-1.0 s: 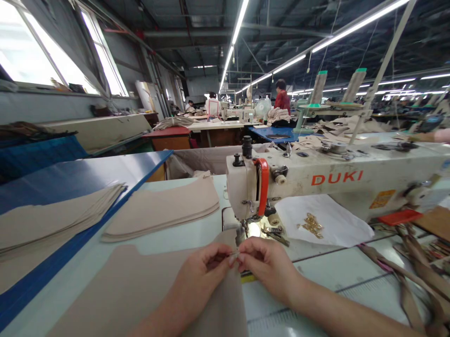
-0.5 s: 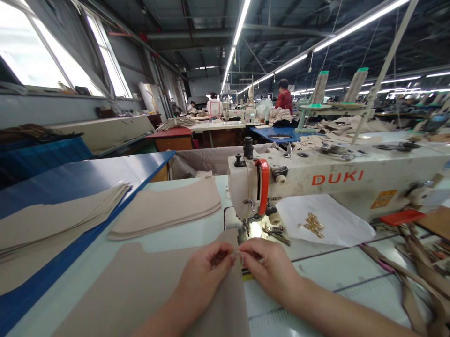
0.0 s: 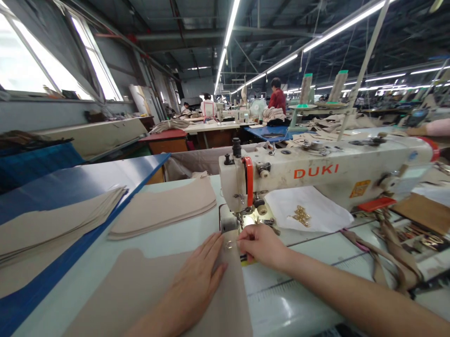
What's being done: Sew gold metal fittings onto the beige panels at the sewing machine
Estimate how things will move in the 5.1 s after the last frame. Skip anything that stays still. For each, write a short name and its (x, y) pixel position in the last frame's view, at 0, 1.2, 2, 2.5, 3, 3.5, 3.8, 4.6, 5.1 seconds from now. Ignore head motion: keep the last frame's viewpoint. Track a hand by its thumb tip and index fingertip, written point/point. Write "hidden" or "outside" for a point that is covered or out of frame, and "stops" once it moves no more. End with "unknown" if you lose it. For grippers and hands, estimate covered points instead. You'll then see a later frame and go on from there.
beige fabric panel: (158, 295) (167, 296) (167, 290) (170, 279) (174, 277) (171, 280) (167, 283) (187, 251) (189, 248)
left hand: (221, 263)/(223, 238) (232, 245)/(236, 253) (232, 244)/(236, 252) (234, 243)/(238, 249) (236, 241)/(239, 248) (235, 243)/(240, 247) (235, 244)/(240, 246) (241, 223)/(245, 226) (240, 223)/(244, 225)
right hand: (242, 248)/(239, 250) (246, 249)/(243, 254) (249, 274)/(251, 274) (240, 275)/(246, 276) (240, 276)/(246, 276) (239, 265)/(241, 263) (239, 265)/(241, 262) (246, 241)/(246, 240) (246, 240)/(246, 239)

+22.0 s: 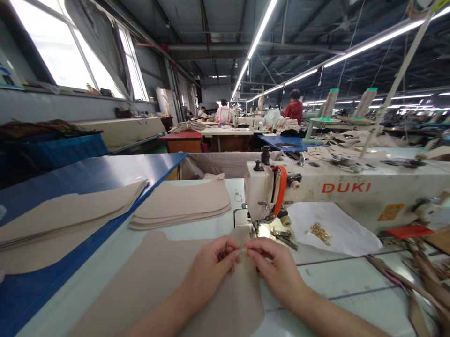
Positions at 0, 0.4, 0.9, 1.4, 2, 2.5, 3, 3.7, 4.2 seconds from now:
beige fabric panel: (169, 283) (169, 283) (169, 283) (169, 283) (169, 283) (169, 283) (169, 283) (171, 295) (175, 298)
gold metal fitting with beige tab: (243, 250) (245, 259) (244, 255) (238, 260) (241, 255) (243, 258) (246, 260) (243, 250) (251, 248)
left hand: (240, 252)/(240, 256) (246, 260)/(240, 258) (247, 255)/(243, 254) (236, 263)/(237, 262) (241, 261)/(235, 258) (241, 259)/(235, 257) (243, 259)/(241, 256) (238, 273)/(240, 244) (247, 252)/(251, 261)
right hand: (250, 254)/(243, 250) (249, 258)/(246, 256) (247, 254)/(248, 255) (242, 274)/(242, 261) (247, 257)/(249, 264) (247, 260)/(248, 255) (253, 262)/(253, 269) (250, 255)/(252, 255) (249, 250)/(255, 253)

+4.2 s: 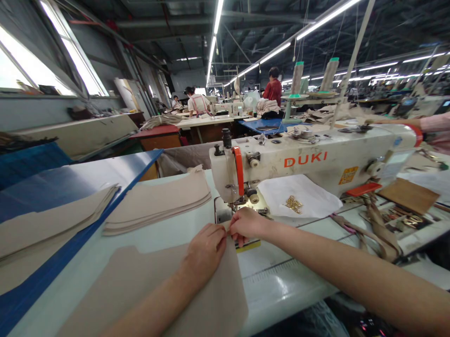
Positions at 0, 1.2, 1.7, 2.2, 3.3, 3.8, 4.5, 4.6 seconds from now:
beige fabric panel: (155, 290) (160, 283) (159, 277) (162, 273) (157, 279) (165, 269) (181, 244) (181, 243)
left hand: (223, 235)/(229, 242) (224, 235)/(229, 239) (226, 232)/(229, 240) (229, 232)/(232, 237) (226, 234)/(233, 236) (231, 229)/(237, 230) (234, 215)/(238, 215) (234, 215)/(238, 215)
right hand: (227, 233)/(231, 234) (247, 258)/(245, 256) (232, 266)/(239, 266) (233, 263)/(238, 264) (234, 250)/(232, 249) (236, 243)/(238, 242) (240, 228)/(240, 227) (240, 227)/(241, 227)

